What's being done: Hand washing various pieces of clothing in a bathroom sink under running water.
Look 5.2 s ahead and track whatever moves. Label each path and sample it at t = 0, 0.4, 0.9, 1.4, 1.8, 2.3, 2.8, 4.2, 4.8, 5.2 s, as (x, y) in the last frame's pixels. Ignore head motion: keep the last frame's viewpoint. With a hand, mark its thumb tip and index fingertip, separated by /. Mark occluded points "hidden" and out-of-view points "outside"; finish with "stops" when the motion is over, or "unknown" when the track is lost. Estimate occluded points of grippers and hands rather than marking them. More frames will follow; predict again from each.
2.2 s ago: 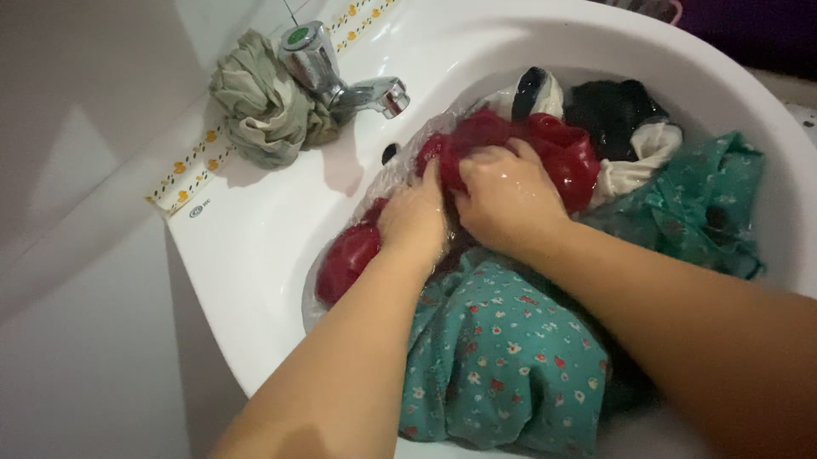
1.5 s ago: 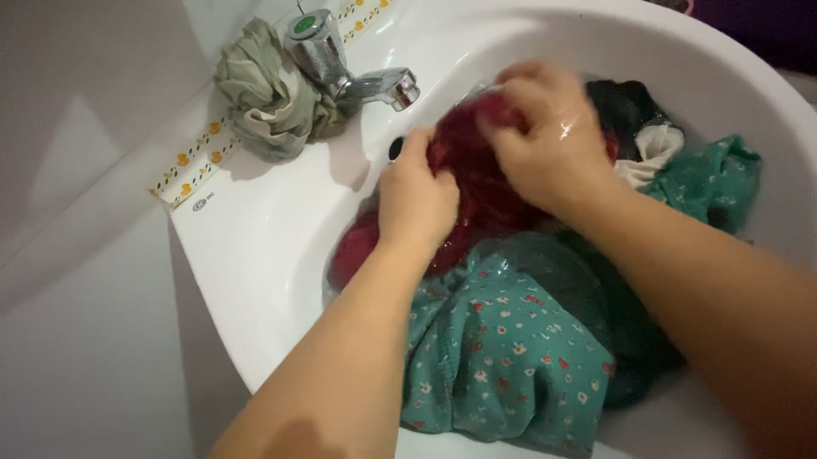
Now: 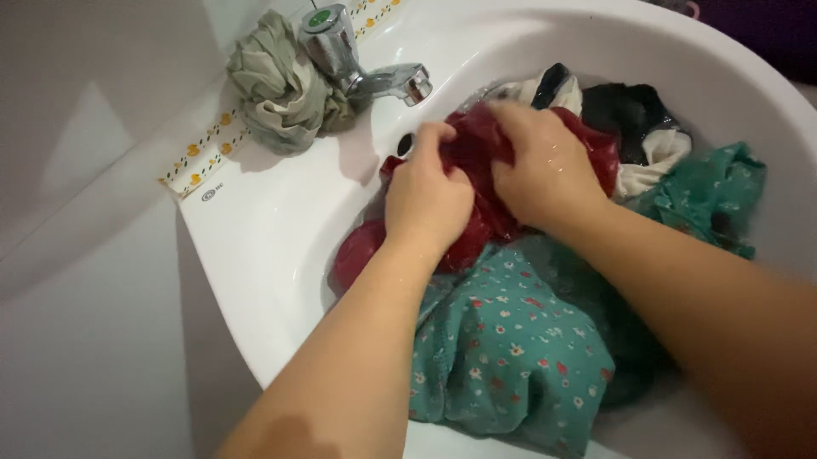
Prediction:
dark red garment: (483, 185) (471, 186) (479, 172) (480, 180) (459, 171) (470, 172) (465, 169) (458, 189) (434, 191) (462, 187)
left hand: (453, 167)/(448, 134) (447, 199)/(448, 152) (459, 192)/(446, 174) (434, 119)/(433, 140) (408, 127)/(465, 122) (449, 140)/(479, 144) (446, 203)/(421, 184) (434, 189)/(424, 186) (386, 134)/(432, 126) (411, 123)/(441, 100)
right hand: (499, 155)/(492, 111) (475, 197)/(482, 144) (481, 220)/(495, 172) (496, 175)/(509, 175) (453, 167)/(443, 142) (465, 170)/(456, 146) (476, 216)/(477, 193) (473, 216)/(468, 191) (418, 215)/(413, 150) (476, 148)/(476, 132)

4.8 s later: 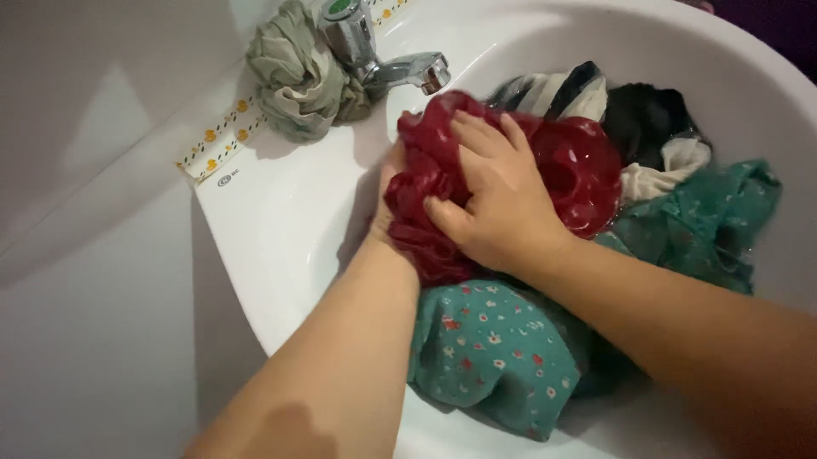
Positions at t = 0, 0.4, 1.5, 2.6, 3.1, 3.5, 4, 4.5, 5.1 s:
dark red garment: (453, 179) (481, 176) (473, 191) (477, 180) (472, 194) (507, 193) (493, 180) (482, 185) (492, 167)
left hand: (406, 119)/(453, 112) (433, 108)/(465, 85) (432, 120)/(470, 125) (480, 222)/(465, 183) (455, 137)/(482, 151) (498, 158)/(462, 130) (416, 159)/(445, 138) (454, 123)/(471, 135) (462, 180)/(437, 166)
right hand: (436, 203)/(434, 136) (497, 137)/(497, 120) (452, 177)/(447, 133) (461, 190)/(462, 154) (469, 179)/(472, 151) (476, 221)/(458, 199) (416, 234)/(412, 163) (441, 212)/(435, 162) (489, 238)/(476, 221)

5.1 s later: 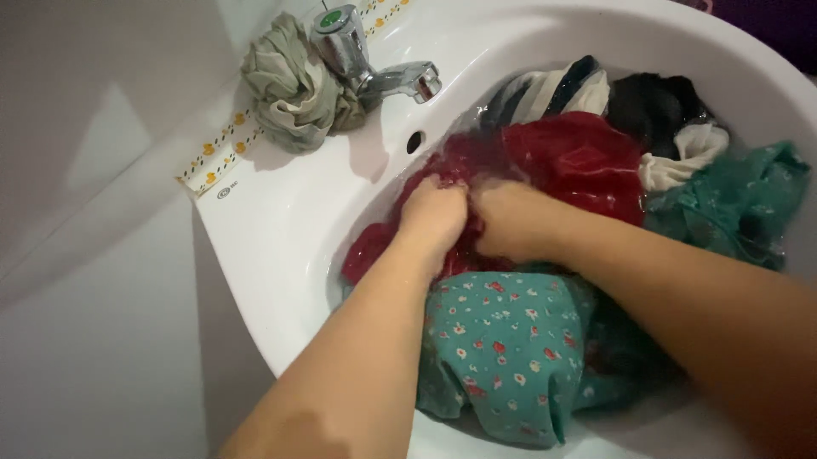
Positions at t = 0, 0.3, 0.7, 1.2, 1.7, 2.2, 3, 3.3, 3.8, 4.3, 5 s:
dark red garment: (492, 172) (487, 199) (481, 192) (479, 182) (505, 168) (488, 183) (472, 208) (459, 188) (491, 180) (480, 185) (538, 155)
left hand: (462, 186)/(437, 172) (437, 183)/(439, 179) (464, 200)/(450, 164) (492, 250)/(462, 184) (490, 229)/(463, 187) (467, 162)/(437, 161) (451, 166)/(465, 170) (385, 123)/(413, 120) (477, 204)/(456, 154) (504, 261)/(452, 200) (548, 178)/(487, 125)
right hand: (491, 244)/(477, 226) (468, 146)/(501, 140) (477, 189)/(474, 146) (486, 203)/(479, 173) (546, 85)/(546, 54) (493, 188)/(484, 163) (493, 177)/(480, 85) (473, 237)/(446, 188) (519, 157)/(509, 93) (494, 201)/(461, 152) (581, 99)/(591, 63)

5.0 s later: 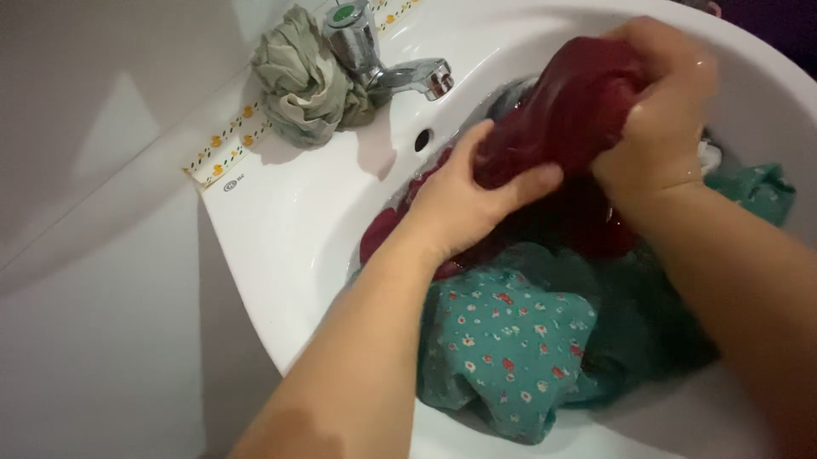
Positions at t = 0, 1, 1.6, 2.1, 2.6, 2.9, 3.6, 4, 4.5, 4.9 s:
dark red garment: (536, 153) (486, 178) (504, 120) (461, 164) (486, 204) (464, 135) (467, 120) (475, 176) (548, 180) (498, 172)
left hand: (546, 174)/(487, 123) (446, 222)/(437, 178) (322, 172)/(313, 144) (291, 135)/(305, 132) (476, 161)/(487, 126) (382, 73)/(441, 84) (400, 167)/(420, 155) (490, 99)/(492, 128) (399, 246)/(404, 216) (394, 83)/(414, 114)
right hand: (579, 99)/(589, 64) (527, 177)/(508, 111) unknown

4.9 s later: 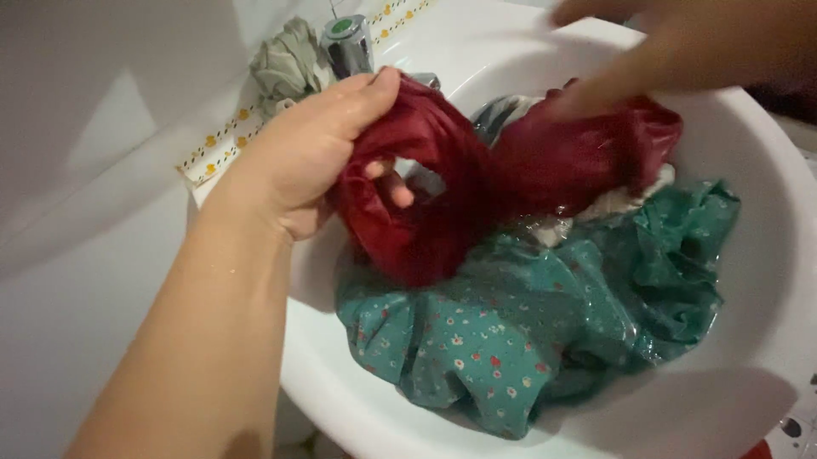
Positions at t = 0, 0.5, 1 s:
dark red garment: (492, 172) (491, 157) (553, 147)
left hand: (398, 86)/(415, 116) (436, 240)/(418, 196) (440, 226)/(436, 218)
right hand: (546, 131)/(547, 40) (539, 138)/(525, 88) (484, 229)/(460, 155)

